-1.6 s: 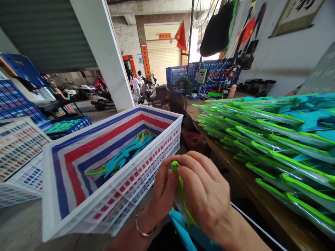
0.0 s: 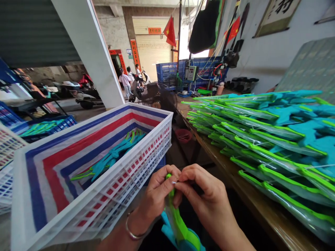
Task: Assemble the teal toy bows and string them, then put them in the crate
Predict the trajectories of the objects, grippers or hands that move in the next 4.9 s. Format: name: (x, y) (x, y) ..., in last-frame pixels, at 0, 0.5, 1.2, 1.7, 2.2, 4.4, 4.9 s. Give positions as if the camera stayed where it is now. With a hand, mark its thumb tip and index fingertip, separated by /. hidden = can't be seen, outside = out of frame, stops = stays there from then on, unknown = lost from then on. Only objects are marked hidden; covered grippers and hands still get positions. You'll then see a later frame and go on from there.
teal and green toy bow: (182, 230) (181, 226) (182, 224) (183, 225) (186, 235) (289, 101) (292, 107)
teal and green toy bow: (169, 231) (169, 231) (169, 231) (169, 231) (169, 231) hidden outside
white string: (175, 183) (179, 181) (186, 189) (184, 194) (186, 192) hidden hidden
left hand: (175, 176)/(178, 183) (178, 176)/(178, 184) (182, 178)/(182, 181) (182, 179)/(181, 186) (186, 177)/(186, 183) (236, 81)/(241, 86) (229, 145)/(226, 139)
right hand: (178, 181)/(180, 186) (178, 180)/(181, 187) (188, 177)/(188, 188) (188, 184)/(182, 186) (192, 181)/(189, 183) unknown

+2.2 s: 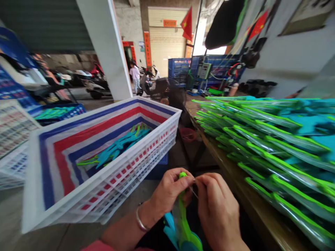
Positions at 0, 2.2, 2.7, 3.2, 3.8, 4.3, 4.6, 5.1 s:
teal and green toy bow: (186, 234) (321, 109) (323, 116) stops
teal and green toy bow: (170, 230) hidden outside outside outside outside outside outside
left hand: (195, 177)/(194, 183) (261, 82)/(268, 88) (243, 151)/(242, 143) unknown

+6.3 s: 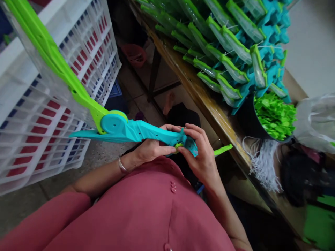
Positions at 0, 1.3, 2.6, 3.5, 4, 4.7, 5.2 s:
teal and green toy bow: (179, 140) (196, 135) (191, 133) (186, 134) (194, 137) (184, 135) (188, 135)
small green plastic cap: (178, 146) (197, 140) (192, 138) (186, 137) (197, 135) hidden hidden
left hand: (178, 150)/(182, 131) (198, 138)/(198, 128) (194, 141)/(192, 136) (187, 139)/(183, 136) (193, 130)/(190, 131) (182, 130)/(181, 128) (187, 134)/(182, 127)
right hand: (180, 146)/(181, 133) (195, 144)/(199, 136) (195, 135)/(194, 125) (190, 135)/(191, 127) (214, 129)/(210, 129) (268, 121)/(268, 120) (202, 136)/(199, 130)

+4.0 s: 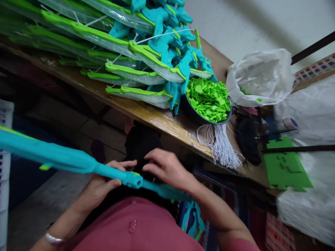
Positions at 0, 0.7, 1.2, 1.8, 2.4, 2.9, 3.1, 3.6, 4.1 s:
teal and green toy bow: (132, 180) (122, 179) (129, 174) (126, 176) (126, 175) (123, 176) (124, 176) (121, 177) (120, 177)
small green plastic cap: hidden hidden (133, 167) (128, 178) (127, 175) (125, 177) (123, 177) stops
left hand: (123, 176)/(127, 170) (112, 179)/(119, 168) (123, 180)/(122, 164) (122, 182)/(123, 167) (120, 181)/(122, 166) (121, 182)/(121, 167) (123, 185)/(121, 167) (123, 183)/(122, 170) (123, 182)/(120, 172)
right hand: (146, 163)/(146, 159) (208, 105)/(208, 103) (139, 175)/(131, 172) (133, 190)/(119, 187) (132, 185)/(122, 186) (129, 185)/(121, 188) (128, 183)/(122, 187) (124, 182)/(123, 181) (120, 180)/(119, 164)

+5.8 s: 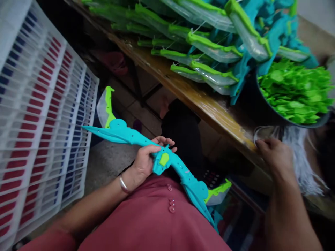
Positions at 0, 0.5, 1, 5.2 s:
teal and green toy bow: (163, 160) (165, 164) (160, 164) (152, 181)
white string: (258, 134) (230, 125) (167, 156) hidden
left hand: (161, 148)/(164, 140) (167, 147)/(171, 146) (165, 155)/(163, 155) (25, 120)/(73, 130)
right hand: (256, 140)/(261, 146) (216, 154)/(213, 155) (175, 153)/(173, 156) unknown

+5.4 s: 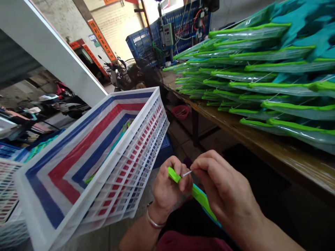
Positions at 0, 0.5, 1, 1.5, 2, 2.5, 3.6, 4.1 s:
teal and green toy bow: (205, 206) (171, 179) (172, 178) (172, 175) (181, 164) (206, 210) (209, 212) (207, 216)
white string: (187, 174) (176, 179) (177, 179) (173, 179) (254, 201) (200, 156) (198, 165) (198, 166)
left hand: (166, 164)/(179, 176) (164, 169)/(176, 182) (164, 169)/(176, 180) (167, 165)/(176, 178) (176, 158)/(189, 165) (186, 158)/(194, 152) (193, 165)/(199, 171) (195, 162)/(198, 172)
right hand: (198, 165)/(192, 176) (187, 175)/(179, 181) (188, 177)/(181, 184) (184, 174)/(180, 185) (189, 180)/(179, 166) (209, 154)/(202, 160) (198, 162)/(204, 172) (203, 168)/(199, 173)

